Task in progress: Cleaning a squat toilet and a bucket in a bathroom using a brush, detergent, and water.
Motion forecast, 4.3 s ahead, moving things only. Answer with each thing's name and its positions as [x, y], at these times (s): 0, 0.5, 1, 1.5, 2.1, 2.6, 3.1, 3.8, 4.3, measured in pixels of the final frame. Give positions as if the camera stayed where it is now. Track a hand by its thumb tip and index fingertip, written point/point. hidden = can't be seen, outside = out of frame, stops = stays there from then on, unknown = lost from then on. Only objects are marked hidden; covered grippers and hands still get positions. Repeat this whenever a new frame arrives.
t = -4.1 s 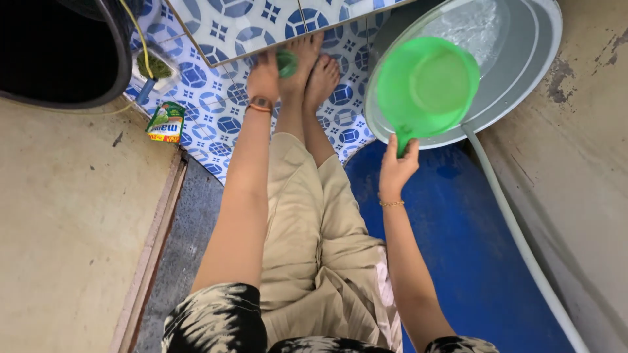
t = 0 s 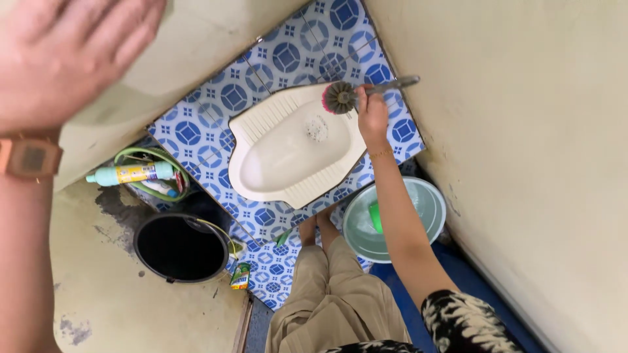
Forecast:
green plastic water dipper: [377, 216] [377, 216] [377, 216] [377, 216] [417, 221] [402, 233] [387, 212] [383, 197] [354, 152]
toilet brush with pink bristles: [343, 97] [331, 55] [330, 59] hidden hidden hidden hidden hidden hidden
left hand: [81, 27]/outside [137, 14]/outside unknown
right hand: [361, 88]/[358, 90] [347, 10]/[351, 18] [370, 140]/[370, 138] [414, 223]/[415, 221] [422, 217]/[414, 203] [397, 261]/[399, 258] [375, 228]/[370, 234] [388, 219]/[389, 225] [349, 168]/[365, 163]

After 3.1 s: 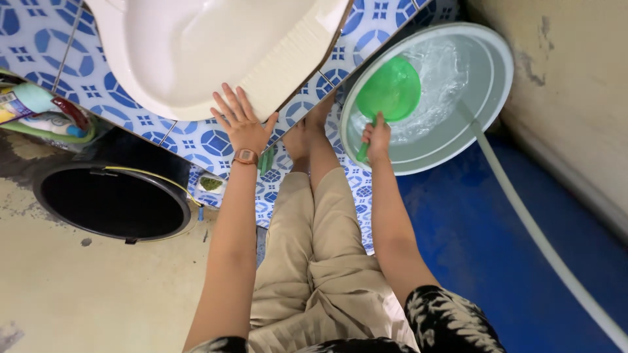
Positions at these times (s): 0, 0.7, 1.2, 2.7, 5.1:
green plastic water dipper: [389, 89] [342, 52] outside [406, 130] [87, 98]
left hand: [279, 111]/[236, 87] [183, 17]/outside [183, 21]/outside unknown
right hand: [379, 112]/[373, 121] [394, 99]/[396, 108] [316, 10]/outside [384, 126]/[380, 126] [305, 71]/[319, 57]

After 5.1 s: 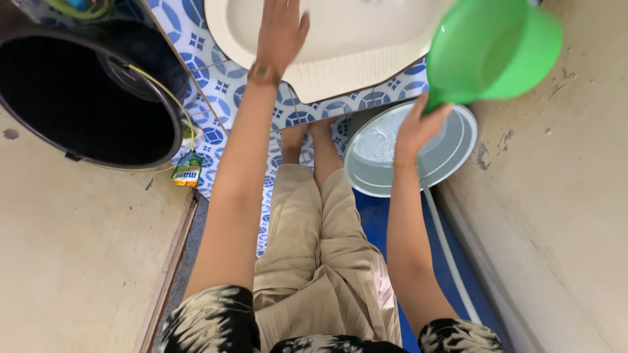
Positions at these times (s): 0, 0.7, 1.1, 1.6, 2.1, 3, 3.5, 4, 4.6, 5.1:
green plastic water dipper: [491, 49] [414, 159] [406, 158] [406, 152] [406, 141] [396, 139] [375, 142] hidden hidden [441, 89]
black bucket with yellow handle: [90, 96] [90, 96] [120, 130] [119, 141] [170, 155] [373, 147] [358, 128] [373, 80] [368, 74] [314, 133]
right hand: [425, 92]/[447, 86] [390, 171]/[390, 175] [384, 173]/[385, 176] [383, 168]/[384, 172] [387, 162]/[388, 164] [388, 148]/[387, 151] [396, 135]/[394, 134] [397, 142]/[393, 132] [421, 157]/[398, 133] [403, 152]/[395, 148]

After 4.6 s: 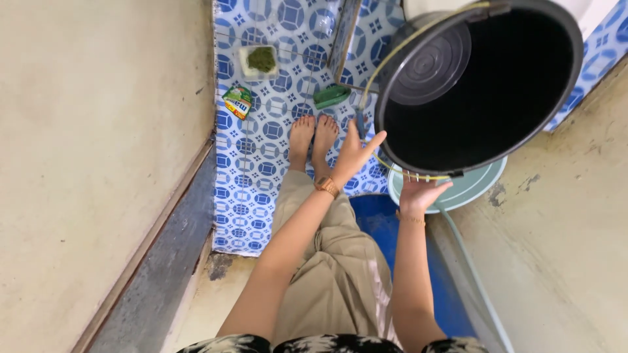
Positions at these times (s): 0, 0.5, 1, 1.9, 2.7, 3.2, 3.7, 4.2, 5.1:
green plastic water dipper: hidden [466, 147] [466, 147] [499, 163] [416, 170] [326, 116] outside outside outside
black bucket with yellow handle: [476, 86] [406, 108] [456, 114] [481, 116] [501, 83] stops
left hand: [384, 135]/[367, 120] [344, 132]/[329, 123] [386, 147]/[381, 139] [406, 154]/[392, 135] [315, 153]/[316, 142] [258, 150]/[258, 140] [285, 133]/[287, 124] [295, 121]/[299, 115] outside
right hand: [454, 183]/[437, 160] [419, 186]/[411, 182] [449, 163]/[440, 164] [464, 161]/[459, 165] [398, 184]/[392, 196] [333, 143]/[334, 156] outside/[414, 10] unknown

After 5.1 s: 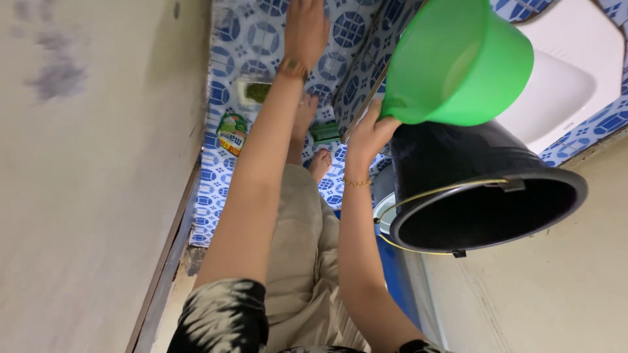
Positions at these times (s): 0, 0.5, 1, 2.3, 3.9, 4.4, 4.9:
green plastic water dipper: [456, 61] [455, 63] [445, 53] [426, 59] [423, 63] [423, 72] [403, 81]
green detergent pouch: [232, 133] [232, 133] [232, 133] [229, 61] hidden hidden hidden
right hand: [378, 100]/[392, 96] [377, 107]/[381, 109] [371, 102]/[372, 106] [366, 107]/[371, 106] [372, 111]/[375, 111] [371, 118]/[376, 120] [364, 127]/[368, 128]

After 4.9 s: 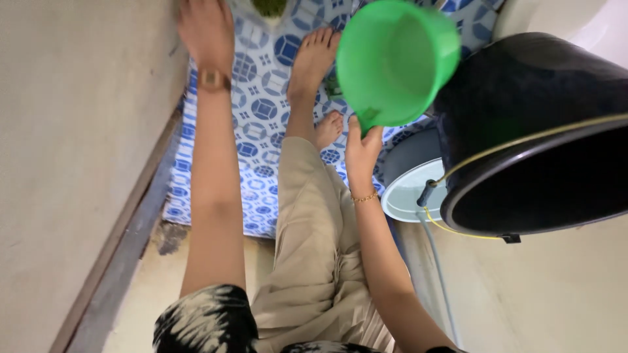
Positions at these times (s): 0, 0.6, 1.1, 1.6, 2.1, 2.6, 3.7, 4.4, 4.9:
green plastic water dipper: [396, 62] [358, 148] [400, 186] [446, 187] [453, 123] [451, 130] hidden [418, 138] [383, 148]
black bucket with yellow handle: [538, 142] [538, 142] [519, 130] [424, 129] [231, 169] [229, 110] [270, 95] [297, 112] [297, 112]
right hand: [355, 117]/[360, 117] [368, 183]/[371, 186] [394, 211]/[387, 218] [430, 210]/[421, 215] [428, 153]/[423, 154] [424, 148]/[416, 150] [400, 121]/[399, 126] [404, 154]/[401, 157] [362, 182]/[367, 182]

